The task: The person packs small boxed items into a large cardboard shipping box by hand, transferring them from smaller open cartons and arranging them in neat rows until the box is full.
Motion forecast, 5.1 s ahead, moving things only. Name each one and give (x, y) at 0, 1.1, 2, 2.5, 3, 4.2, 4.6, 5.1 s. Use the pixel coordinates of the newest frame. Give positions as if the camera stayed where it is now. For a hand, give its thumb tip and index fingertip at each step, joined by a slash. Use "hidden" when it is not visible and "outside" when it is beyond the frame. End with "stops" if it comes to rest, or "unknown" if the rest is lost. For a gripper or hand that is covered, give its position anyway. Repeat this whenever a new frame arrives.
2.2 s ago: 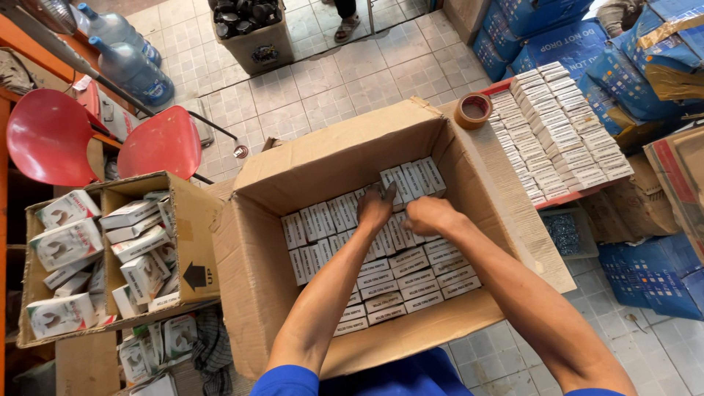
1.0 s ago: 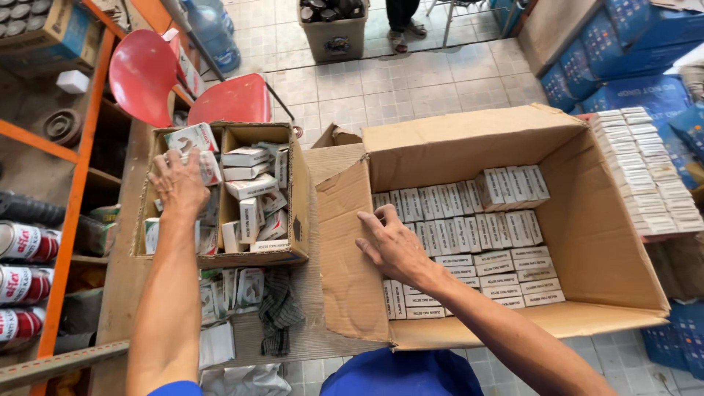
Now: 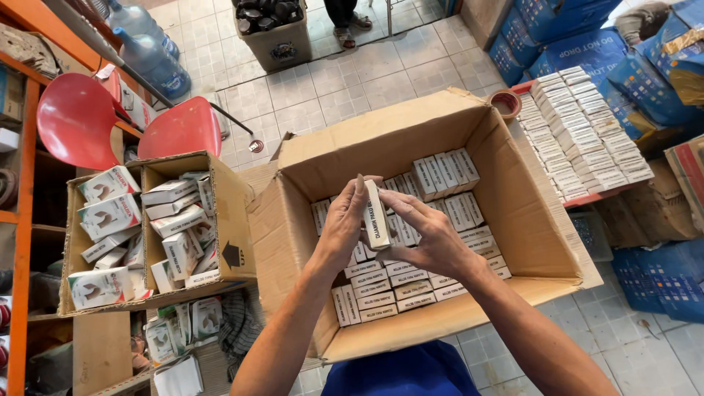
small white nail box: (375, 215) (405, 196) (414, 179) (405, 183) (392, 193) (409, 177) stops
small white nail box: (101, 288) (101, 288) (101, 288) (101, 288) (71, 292) (328, 214) (380, 194) (402, 193)
left hand: (362, 184)/(378, 179) (414, 190)/(390, 194) (422, 173)/(410, 181) (404, 183)/(397, 190) (131, 257)/(97, 249) (354, 237)/(305, 183) (403, 212)/(378, 174) (428, 205)/(398, 172)
right hand: (376, 256)/(379, 190) (411, 227)/(417, 228) (413, 215)/(413, 213) (407, 227)/(407, 223) (372, 242)/(372, 234) (419, 201)/(415, 190) stops

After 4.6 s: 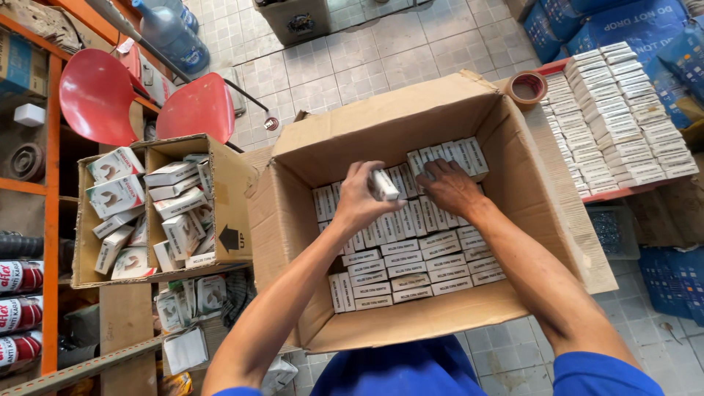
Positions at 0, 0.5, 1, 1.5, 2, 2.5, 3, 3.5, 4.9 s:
small white nail box: (384, 185) (411, 183) (411, 173) stops
left hand: (404, 207)/(382, 165) (434, 199)/(405, 162) (430, 191)/(404, 160) (417, 198)/(403, 165) (411, 199)/(400, 166) (413, 196)/(400, 165) (419, 194)/(404, 168) (414, 194)/(411, 159) (409, 157)/(405, 162)
right hand: (426, 191)/(421, 180) (427, 189)/(420, 180) (429, 190)/(422, 182) (415, 198)/(407, 170) (418, 198)/(427, 154) (413, 184)/(425, 152) (414, 190)/(412, 162) stops

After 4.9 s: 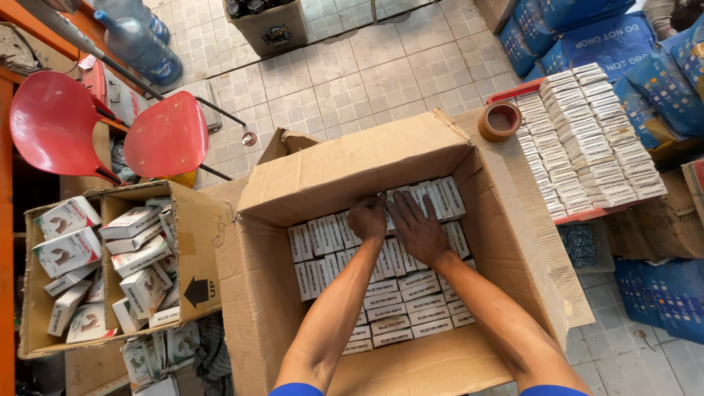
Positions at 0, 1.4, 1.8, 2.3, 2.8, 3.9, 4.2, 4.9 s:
small white nail box: (386, 205) (371, 221) (388, 215) stops
small white nail box: (130, 223) (130, 223) (130, 223) (130, 223) (138, 250) (405, 312) (423, 313) (366, 341)
small white nail box: (134, 240) (134, 240) (134, 240) (134, 240) (119, 277) (375, 316) (372, 312) (345, 323)
small white nail box: (141, 256) (141, 256) (141, 256) (141, 256) (112, 297) (349, 325) (345, 326) (324, 330)
left hand: (384, 194)/(381, 197) (361, 216)/(362, 221) (200, 263)/(216, 256) (101, 364)/(127, 373) (74, 345)/(81, 320) (378, 336)/(360, 283) (365, 329)/(348, 282) (348, 322)/(337, 289)
right hand: (389, 227)/(387, 202) (377, 244)/(365, 208) (207, 307)/(186, 276) (167, 250)/(105, 237) (145, 285)/(124, 264) (415, 327)/(417, 276) (436, 329)/(446, 273) outside/(360, 292)

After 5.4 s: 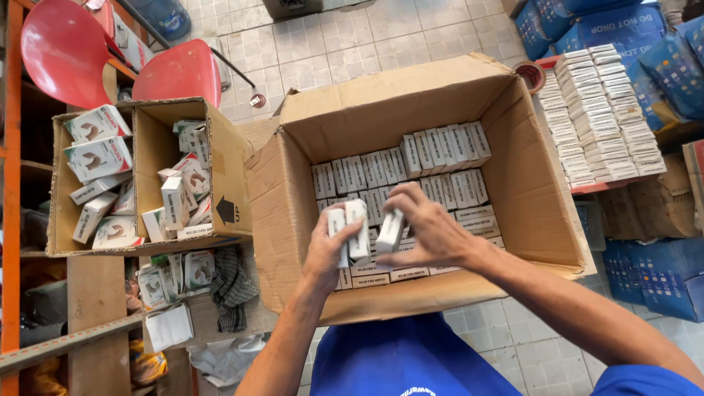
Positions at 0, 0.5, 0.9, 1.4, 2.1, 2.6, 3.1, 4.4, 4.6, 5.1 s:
small white nail box: (391, 230) (383, 172) (394, 154) (402, 150) stops
small white nail box: (356, 229) (337, 221) (336, 221) (336, 222) (340, 213) (357, 198) (365, 195) (395, 208) (390, 211) (376, 175)
small white nail box: (337, 233) (316, 228) (314, 229) (316, 229) (321, 222) (344, 219) (352, 217) (363, 231) (353, 231) (337, 211)
left hand: (358, 219)/(348, 204) (332, 208)/(320, 201) (333, 207)/(319, 199) (335, 207)/(322, 199) (334, 199)/(325, 196) (354, 184)/(342, 188) (359, 180)/(349, 186) (380, 214)/(379, 191) (370, 217)/(371, 204) (342, 185)/(343, 196)
right hand: (382, 259)/(383, 209) (378, 178)/(393, 158) (384, 176)/(386, 162) (394, 178)/(389, 146) (379, 177)/(371, 152) (379, 226)/(363, 205) (387, 217)/(374, 199) (392, 257)/(385, 186) (396, 250)/(377, 192) (379, 184)/(384, 169)

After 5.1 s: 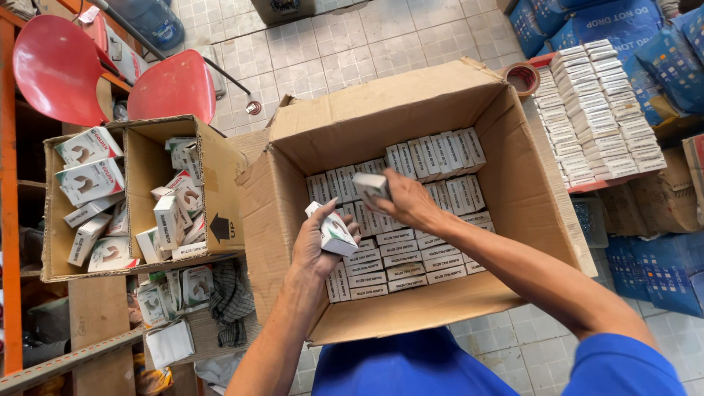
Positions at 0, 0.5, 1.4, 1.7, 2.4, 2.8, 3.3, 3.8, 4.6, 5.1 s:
small white nail box: (372, 190) (377, 162) (381, 158) (382, 160) (383, 157) (390, 156) stops
small white nail box: (332, 229) (326, 230) (330, 233) (331, 231) (355, 207) (350, 178) (364, 200) (373, 179) (373, 168) (374, 172)
left hand: (336, 203)/(338, 212) (328, 205)/(329, 215) (332, 209)/(330, 214) (325, 203)/(332, 212) (375, 210)/(337, 191) (362, 166)/(347, 171) (368, 198)/(362, 187) (372, 174)/(363, 180) (386, 178)/(367, 162) (386, 183)/(367, 163)
right hand: (375, 199)/(380, 183) (368, 165)/(378, 164) (385, 191)/(377, 170) (380, 195)/(376, 171) (387, 197)/(375, 177) (389, 192)/(374, 174) (388, 195)/(375, 173) (382, 200)/(373, 170) (384, 183)/(374, 165) (388, 184)/(375, 160)

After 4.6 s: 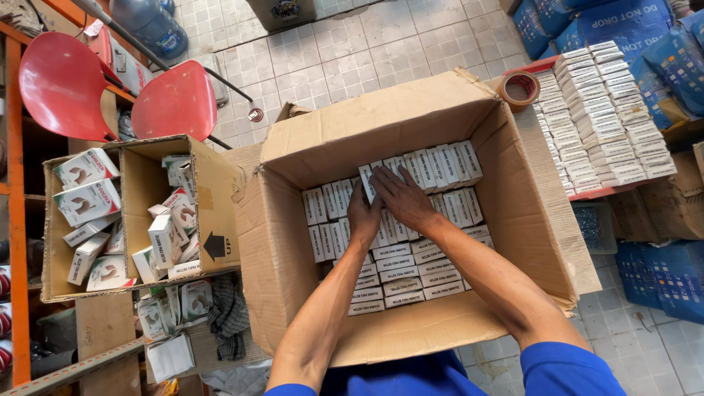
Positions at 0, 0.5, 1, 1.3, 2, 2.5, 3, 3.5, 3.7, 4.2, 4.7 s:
left hand: (380, 192)/(361, 176) (381, 197)/(362, 176) (383, 192)/(362, 174) (383, 190)/(361, 174) (382, 190)/(360, 175) (383, 189)/(360, 176) (385, 191)/(361, 175) (389, 190)/(360, 175) (401, 184)/(362, 171) (405, 183)/(361, 172) (383, 182)/(357, 173)
right hand: (379, 196)/(367, 179) (382, 198)/(368, 175) (382, 203)/(380, 172) (382, 203)/(393, 166) (416, 204)/(420, 160) (426, 189)/(424, 155) (419, 190)/(422, 154) (413, 193)/(410, 161) (413, 194)/(410, 162) (414, 195)/(411, 164) (414, 206)/(410, 163)

